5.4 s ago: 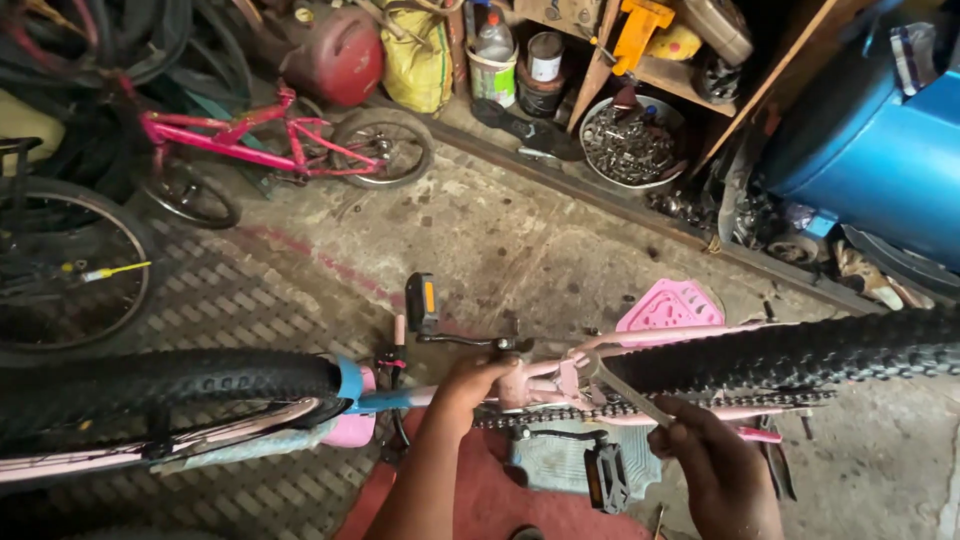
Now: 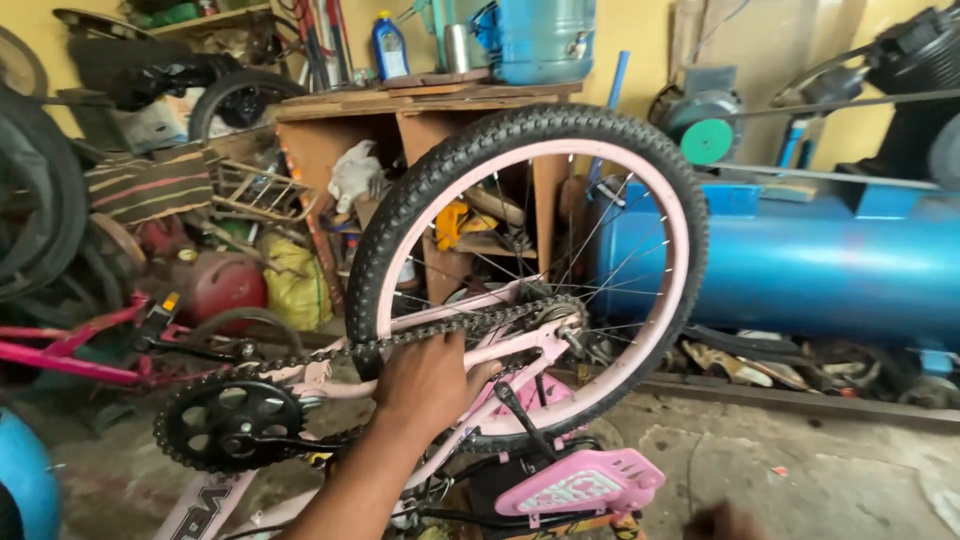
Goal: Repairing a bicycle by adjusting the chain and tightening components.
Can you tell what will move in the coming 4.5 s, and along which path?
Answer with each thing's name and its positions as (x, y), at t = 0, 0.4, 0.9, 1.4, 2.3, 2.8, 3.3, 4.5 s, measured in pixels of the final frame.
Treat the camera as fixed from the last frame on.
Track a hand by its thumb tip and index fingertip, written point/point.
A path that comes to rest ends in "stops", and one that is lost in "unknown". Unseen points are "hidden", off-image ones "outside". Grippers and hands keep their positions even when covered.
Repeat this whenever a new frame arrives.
long steel combination wrench: hidden (624, 365) (621, 394) (598, 404) (639, 260) (615, 244) (671, 311) (591, 246)
right hand: (696, 525)/(701, 522) (612, 372)/(616, 366) (597, 362)/(595, 372) (583, 352)/(579, 362) (670, 205)/(675, 189) (631, 185)/(623, 170) (727, 291)/(721, 291) (598, 324)/(596, 324)

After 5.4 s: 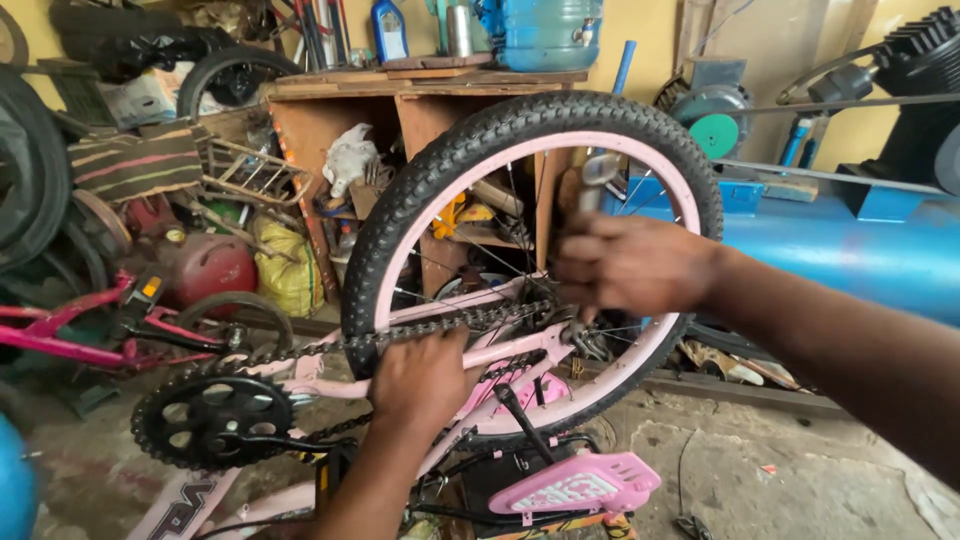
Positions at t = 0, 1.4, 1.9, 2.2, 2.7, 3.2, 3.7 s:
pink and blue bicycle: (300, 384) (283, 409) (278, 422) (275, 407) (270, 410) (282, 382) (266, 411)
long steel combination wrench: (585, 240) (585, 333) (585, 329) (584, 326) (644, 152) (655, 141) (585, 161)
left hand: (482, 368)/(455, 334) (368, 458)/(362, 428) (82, 431)/(7, 448) (36, 448)/outside (74, 453)/(16, 400) (48, 425)/outside (33, 473)/outside
right hand: (591, 301)/(579, 286) (571, 337)/(580, 363) (572, 334)/(580, 362) (590, 334)/(592, 334) (590, 135)/(593, 92) (636, 153)/(650, 135) (559, 177)/(534, 108)

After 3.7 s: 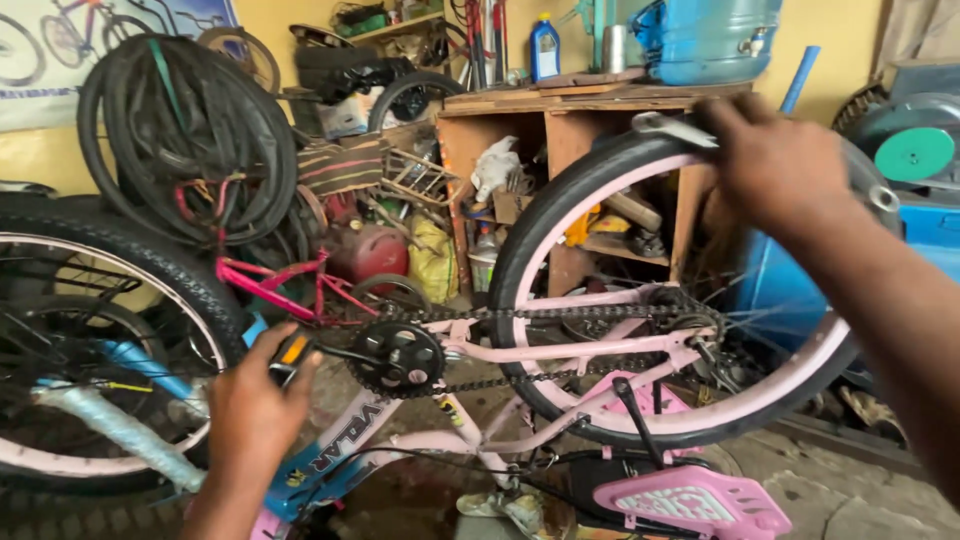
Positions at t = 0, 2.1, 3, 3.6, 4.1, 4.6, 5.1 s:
pink and blue bicycle: (456, 342) (476, 333) (473, 334) stops
long steel combination wrench: (758, 159) (953, 224) (869, 307) (831, 255) (810, 240) (839, 250) (827, 254)
left hand: (318, 353)/(292, 322) (497, 451)/(469, 412) (556, 369)/(511, 341) (576, 350)/(498, 310) (574, 353)/(508, 332) (568, 357)/(509, 339) (567, 356)/(513, 347)
right hand: (727, 174)/(707, 110) (927, 246)/(911, 258) (834, 298)/(829, 294) (773, 311)/(750, 304) (760, 306)/(757, 270) (773, 310)/(792, 283) (795, 296)/(813, 260)

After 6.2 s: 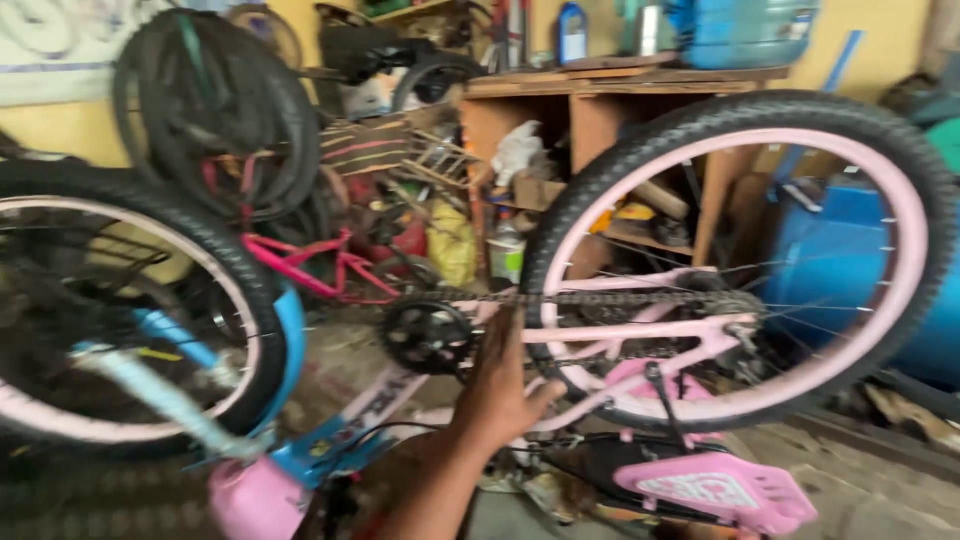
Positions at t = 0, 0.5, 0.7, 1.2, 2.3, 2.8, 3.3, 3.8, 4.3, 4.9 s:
pink and blue bicycle: (480, 327) (480, 327) (479, 336) (492, 324) (497, 337) (482, 327) (510, 343) (484, 440) (542, 505) (560, 506)
left hand: (556, 381)/(511, 306) (392, 341)/(365, 324) (382, 330)/(379, 327) (370, 345)/(382, 347) (375, 375)/(417, 386) (384, 386)/(413, 377) (383, 378)/(409, 359) (427, 391)/(436, 380) (477, 426)/(482, 422) (486, 432)/(481, 431)

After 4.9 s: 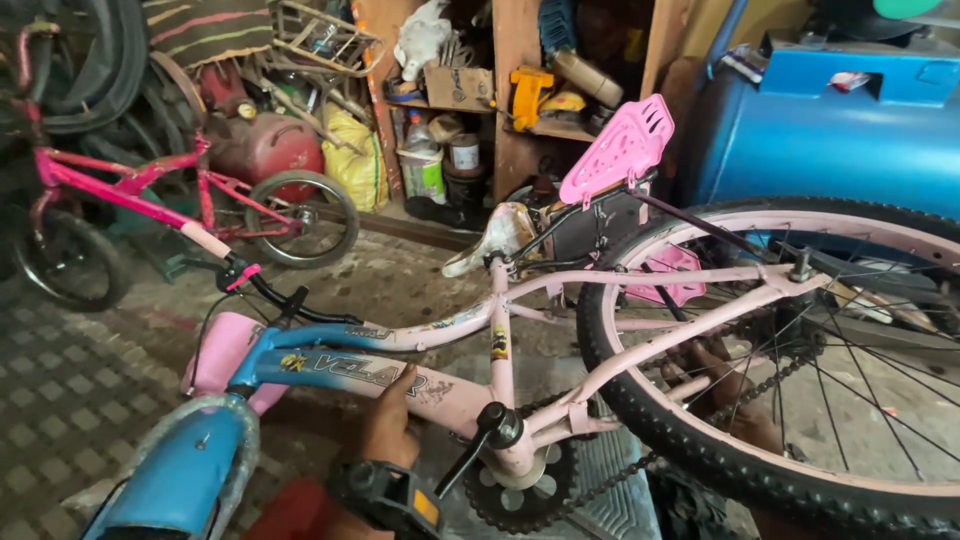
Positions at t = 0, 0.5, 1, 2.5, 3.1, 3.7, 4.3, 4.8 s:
pink and blue bicycle: (510, 435) (488, 413) (493, 419) (543, 422) (558, 431) (558, 428) (554, 389) (553, 390)
dark long-handled pliers: hidden hidden (867, 536) (867, 536) (867, 536) (862, 512) hidden hidden
left hand: (413, 366)/(406, 366) (416, 367)/(420, 367) (429, 377)/(434, 374) (486, 380)/(469, 371) (492, 385)/(484, 379) (493, 393)/(484, 390) (569, 405)/(539, 383) (572, 397)/(547, 382)
right hand: (674, 351)/(653, 343) (693, 366)/(678, 356) (678, 386)/(675, 368) (645, 462)/(653, 437) (635, 481)/(643, 471) (830, 526)/(851, 497) unknown

